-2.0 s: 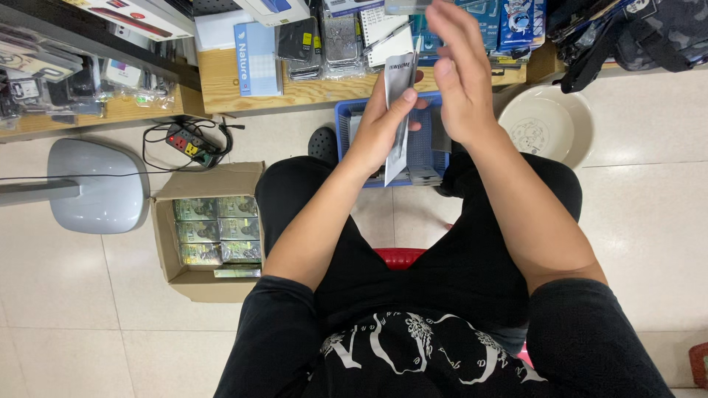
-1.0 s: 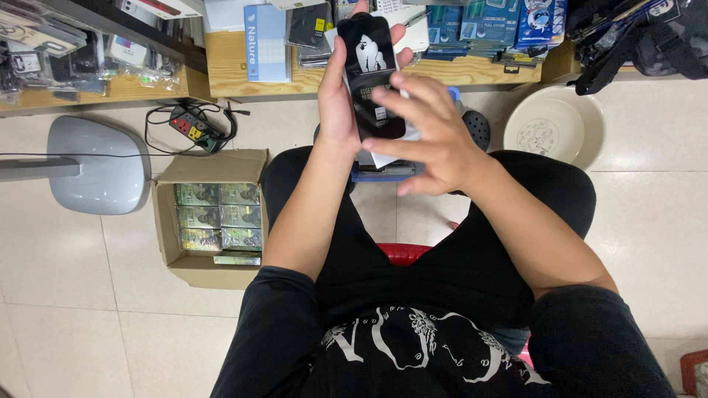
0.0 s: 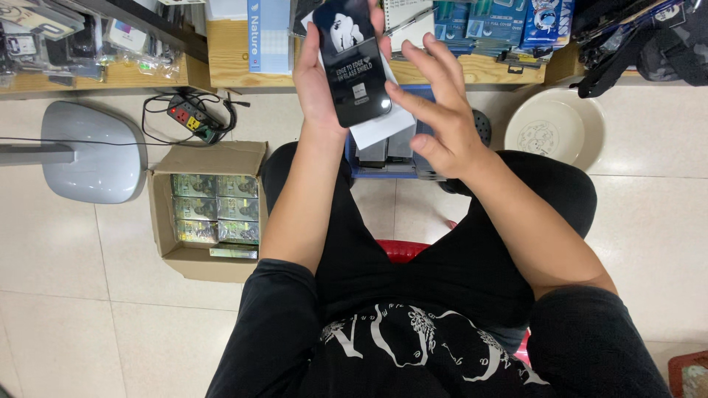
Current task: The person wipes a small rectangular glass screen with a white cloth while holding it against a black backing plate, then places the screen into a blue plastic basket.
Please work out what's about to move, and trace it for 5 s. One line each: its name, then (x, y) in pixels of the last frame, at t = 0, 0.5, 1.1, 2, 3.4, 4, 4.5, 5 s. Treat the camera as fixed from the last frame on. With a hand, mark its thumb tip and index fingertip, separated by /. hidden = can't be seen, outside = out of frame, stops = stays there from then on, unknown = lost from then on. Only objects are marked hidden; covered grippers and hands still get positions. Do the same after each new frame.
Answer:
black glass screen protector with gorilla print: (353, 62) (361, 67) (357, 62) (471, 35) (558, 51) (533, 62) (516, 63) (491, 59)
white paper sleeve: (382, 128) (381, 116) (385, 130) (387, 76) (437, 129) (431, 130) (433, 141) (433, 135)
left hand: (315, 26)/(362, 1) (319, 39)/(337, 20) (312, 23)/outside (383, 43)/(402, 37) (443, 102)/(459, 98) (449, 110)/(440, 118) (456, 117)/(446, 127) (455, 102)/(452, 110)
right hand: (417, 139)/(385, 87) (382, 166)/(356, 115) (436, 99)/(416, 61) (457, 59)/outside outside/(567, 4) outside/(523, 16) outside/(484, 37) (558, 14)/(482, 8)

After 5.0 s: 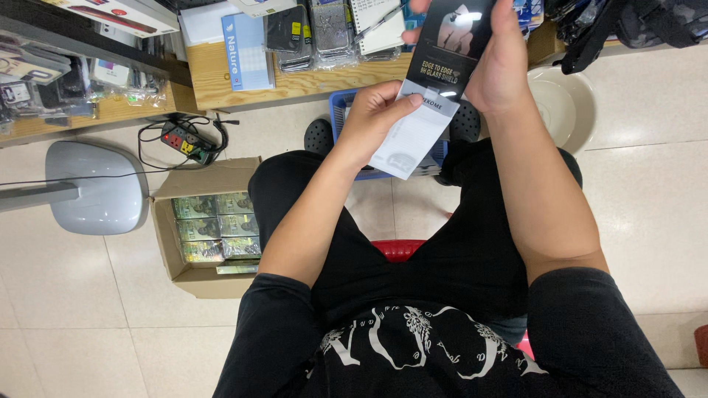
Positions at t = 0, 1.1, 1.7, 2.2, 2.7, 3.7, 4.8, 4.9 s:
black glass screen protector with gorilla print: (448, 53) (402, 53) hidden hidden hidden hidden hidden hidden
white paper sleeve: (413, 133) (385, 115) (388, 103) (366, 89) (350, 136) (355, 144) stops
white paper sleeve: hidden hidden hidden hidden (384, 118) (401, 136) (403, 33) (406, 29)
left hand: (422, 99)/(421, 108) (390, 74)/(395, 80) (397, 85)/(391, 56) (362, 59)/(349, 32) (453, 163)/(458, 141) (451, 204)/(452, 181) outside outside
right hand: (503, 1)/(434, 4) (442, 45)/(408, 39) (409, 62)/(401, 50) (384, 92)/(379, 74) (366, 143)/(370, 134) (407, 142)/(412, 142) (423, 31)/(421, 38) (428, 27)/(427, 36)

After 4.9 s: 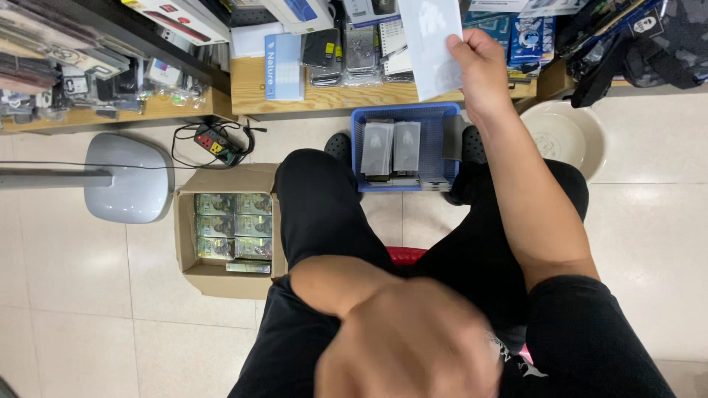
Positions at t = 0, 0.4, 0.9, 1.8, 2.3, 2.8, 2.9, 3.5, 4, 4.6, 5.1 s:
black glass screen protector with gorilla print: hidden hidden hidden hidden hidden hidden hidden (366, 7) outside (427, 52) (455, 68)
white paper sleeve: (433, 40) (440, 36) (443, 31) (443, 24) (454, 13) (381, 62) (374, 68) (374, 67) (369, 67) (413, 117) (432, 134)
left hand: outside outside outside/(364, 382) (469, 346)/(456, 316) (279, 322)/(306, 289) (341, 43)/(395, 17) (334, 39)/(403, 25) (324, 46)/(406, 56) (319, 38)/(404, 51) (379, 72)/(448, 90) (405, 88)/(474, 110)
right hand: (453, 38)/(451, 46) (460, 27)/(453, 34) (461, 19)/(455, 28) (462, 22)/(458, 32) (479, 13)/(467, 16) (397, 89)/(392, 75) (386, 98)/(376, 92) (382, 119)/(378, 110) (386, 119)/(383, 123) (469, 61)/(433, 16) (488, 80)/(444, 31)

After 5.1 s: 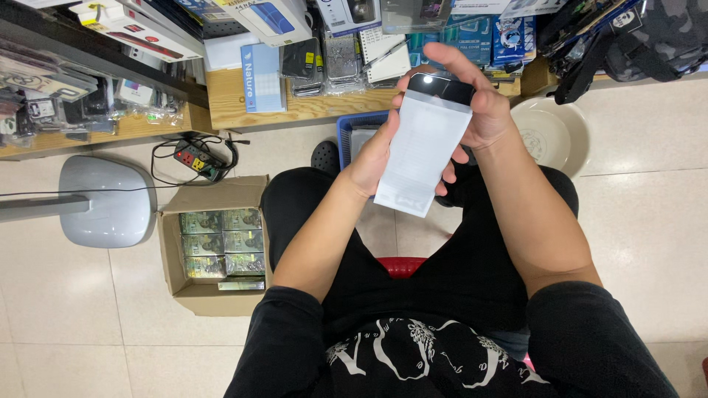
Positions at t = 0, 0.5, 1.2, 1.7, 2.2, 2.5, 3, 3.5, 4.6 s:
black glass screen protector with gorilla print: (440, 88) (507, 54) (407, 132) (390, 119) (391, 119) (382, 115) (323, 96) (360, 106) (387, 119)
white paper sleeve: (421, 154) (427, 167) (399, 194) (385, 180) (391, 180) (389, 174) (333, 163) (357, 171) (381, 178)
left hand: (391, 111)/(462, 128) (411, 128)/(467, 149) (377, 97)/(436, 108) (354, 93)/(419, 91) (359, 91)/(419, 91) (347, 86)/(404, 83) (279, 72)/(344, 58) (319, 78)/(378, 70) (353, 93)/(383, 77)
right hand: (476, 101)/(427, 51) (587, 9)/outside (445, 77)/(405, 64) (467, 62)/(484, 91) (421, 116)/(407, 52) (401, 132)/(384, 71) (354, 196)/(329, 150) (375, 179)/(344, 130) (402, 123)/(394, 55)

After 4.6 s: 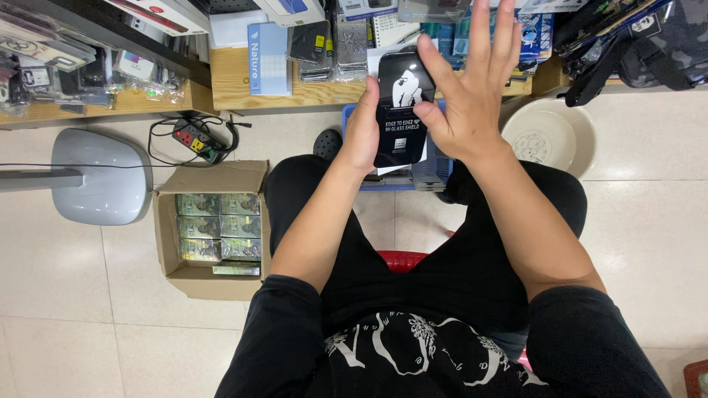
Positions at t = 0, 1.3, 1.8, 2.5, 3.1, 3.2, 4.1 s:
black glass screen protector with gorilla print: (403, 108) (343, 82) (370, 93) (327, 77) (333, 78) (331, 77) (313, 73)
white paper sleeve: (392, 169) (359, 148) (365, 23) (365, 130) (362, 141) (376, 117) (365, 104)
left hand: (370, 79)/(401, 65) (302, 50)/(364, 38) (332, 58)/(392, 50) (279, 47)/(340, 28) (285, 49)/(353, 30) (279, 49)/(345, 27) (257, 56)/(317, 20)
right hand: (420, 114)/(417, 41) (364, 198)/(336, 150) (374, 159)/(364, 98) (388, 156)/(372, 97) (382, 169)/(362, 116) (376, 175)/(352, 125) (379, 159)/(360, 112)

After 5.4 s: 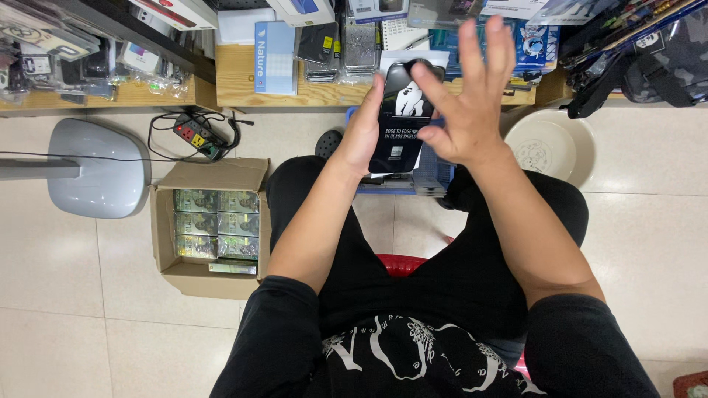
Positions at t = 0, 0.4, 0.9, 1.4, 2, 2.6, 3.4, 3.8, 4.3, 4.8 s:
black glass screen protector with gorilla print: (405, 117) (405, 118) (406, 118) (396, 111) (371, 84) (339, 72) (347, 80) (340, 82) (371, 94) (417, 133)
white paper sleeve: (415, 57) (409, 59) (389, 173) (404, 46) (404, 126) (378, 83) (389, 95) (381, 99) (335, 48) (408, 123)
left hand: (379, 76)/(425, 84) (380, 79)/(414, 69) (388, 85)/(402, 68) (366, 72)/(424, 75) (336, 49)/(393, 40) (296, 44)/(331, 23) (300, 53)/(325, 35) (297, 54)/(322, 31) (338, 54)/(352, 30) (423, 105)/(426, 62)
right hand: (421, 142)/(414, 71) (423, 128)/(411, 59) (406, 137)/(394, 67) (445, 114)/(428, 49) (420, 111)/(396, 68) (406, 136)/(378, 99) (393, 162)/(367, 115) (395, 165)/(371, 116) (397, 174)/(364, 130) (452, 124)/(412, 76)

